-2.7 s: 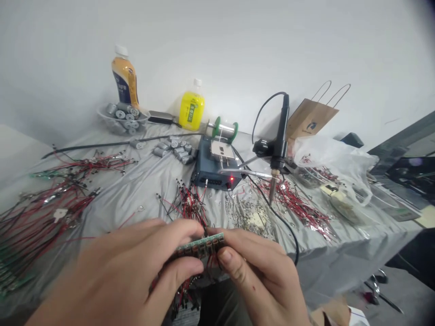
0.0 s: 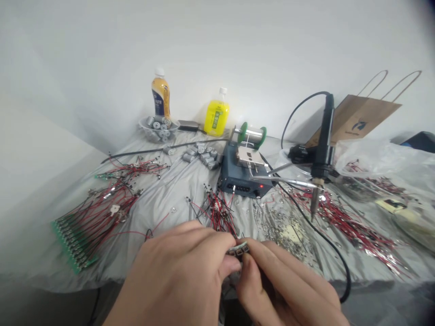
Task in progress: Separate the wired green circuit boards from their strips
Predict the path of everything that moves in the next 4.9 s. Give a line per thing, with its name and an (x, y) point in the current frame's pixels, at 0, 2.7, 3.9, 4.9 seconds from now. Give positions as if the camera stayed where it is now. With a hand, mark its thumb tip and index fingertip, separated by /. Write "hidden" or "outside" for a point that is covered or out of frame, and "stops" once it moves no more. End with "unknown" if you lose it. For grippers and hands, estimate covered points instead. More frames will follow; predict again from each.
strip of wired green circuit boards: (235, 251) (217, 257) (212, 260) (220, 260)
right hand: (245, 259)/(233, 249) (238, 266)/(227, 246) (234, 265)/(230, 245) (236, 268)/(227, 297)

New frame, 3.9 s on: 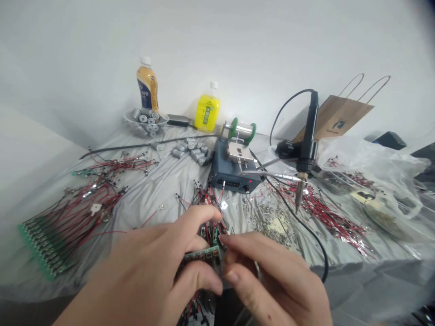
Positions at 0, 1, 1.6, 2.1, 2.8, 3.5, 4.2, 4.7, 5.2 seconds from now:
strip of wired green circuit boards: (201, 254) (209, 254) (207, 252) (208, 244) (210, 247) (206, 247) (205, 262) (201, 247) (207, 239)
left hand: (196, 255)/(223, 221) (195, 251)/(218, 235) (195, 247)/(218, 234) (195, 242)/(218, 221) (198, 246)/(226, 234) (195, 245)/(218, 222) (200, 257)/(230, 225) (208, 240)/(212, 258) (209, 239)/(220, 228)
right hand: (222, 258)/(219, 239) (225, 261)/(215, 289) (224, 251)/(215, 278) (224, 251)/(213, 246) (222, 253)/(210, 250) (224, 251)/(204, 253) (234, 245)/(221, 241) (239, 239)/(226, 234) (229, 242)/(217, 239)

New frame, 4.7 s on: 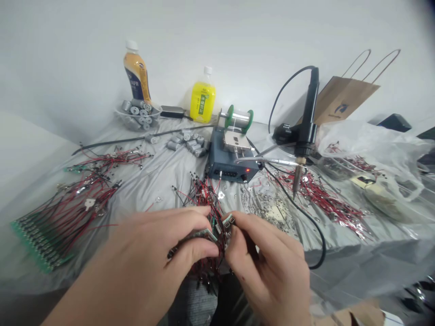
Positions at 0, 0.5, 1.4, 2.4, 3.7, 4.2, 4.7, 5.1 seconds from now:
strip of wired green circuit boards: (197, 236) (203, 228) (205, 221) (180, 222) hidden (168, 213) (202, 247) (206, 235)
small green circuit board with wires: (228, 220) (220, 221) (220, 221) (229, 239) (232, 190) hidden hidden hidden
left hand: (203, 230)/(209, 246) (206, 228)/(217, 217) (201, 216)/(212, 208) (181, 217)/(197, 200) unknown
right hand: (235, 227)/(222, 222) (226, 231)/(213, 228) (224, 228)/(213, 224) (231, 244)/(226, 260) (233, 197)/(227, 209) (213, 207)/(207, 192) (211, 250)/(208, 254) (226, 234)/(215, 249)

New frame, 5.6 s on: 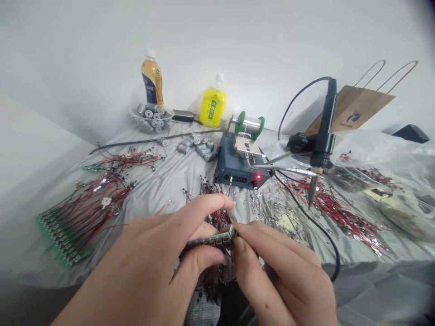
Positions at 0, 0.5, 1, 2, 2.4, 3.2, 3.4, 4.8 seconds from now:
strip of wired green circuit boards: (209, 241) (199, 229) (189, 229) (213, 235) (214, 234) (213, 232) (215, 232) (217, 241)
small green circuit board with wires: (232, 232) (243, 210) (248, 219) hidden hidden hidden hidden hidden
left hand: (217, 225)/(229, 191) (218, 218)/(228, 192) (197, 225)/(215, 201) (199, 238)/(230, 204) (201, 235)/(230, 203) (198, 225)/(224, 202) (198, 227)/(225, 204) (200, 238)/(232, 206)
right hand: (240, 238)/(226, 264) (248, 217)/(236, 225) (244, 220)/(243, 238) (229, 240)/(218, 261) (230, 235)/(217, 264) (228, 235)/(215, 247) (229, 235)/(215, 248) (235, 238)/(228, 268)

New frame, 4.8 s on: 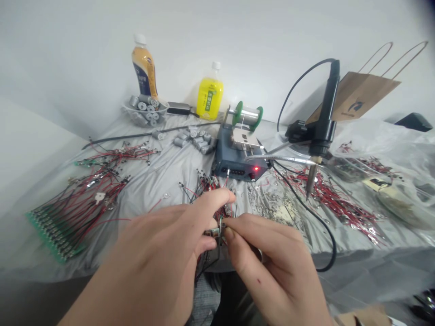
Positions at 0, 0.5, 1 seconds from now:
small green circuit board with wires: hidden (223, 224) (232, 224)
left hand: (195, 231)/(227, 198) (199, 220)/(223, 195) (203, 221)/(223, 191)
right hand: (230, 230)/(223, 259) (227, 233)/(219, 246) (230, 229)/(228, 248)

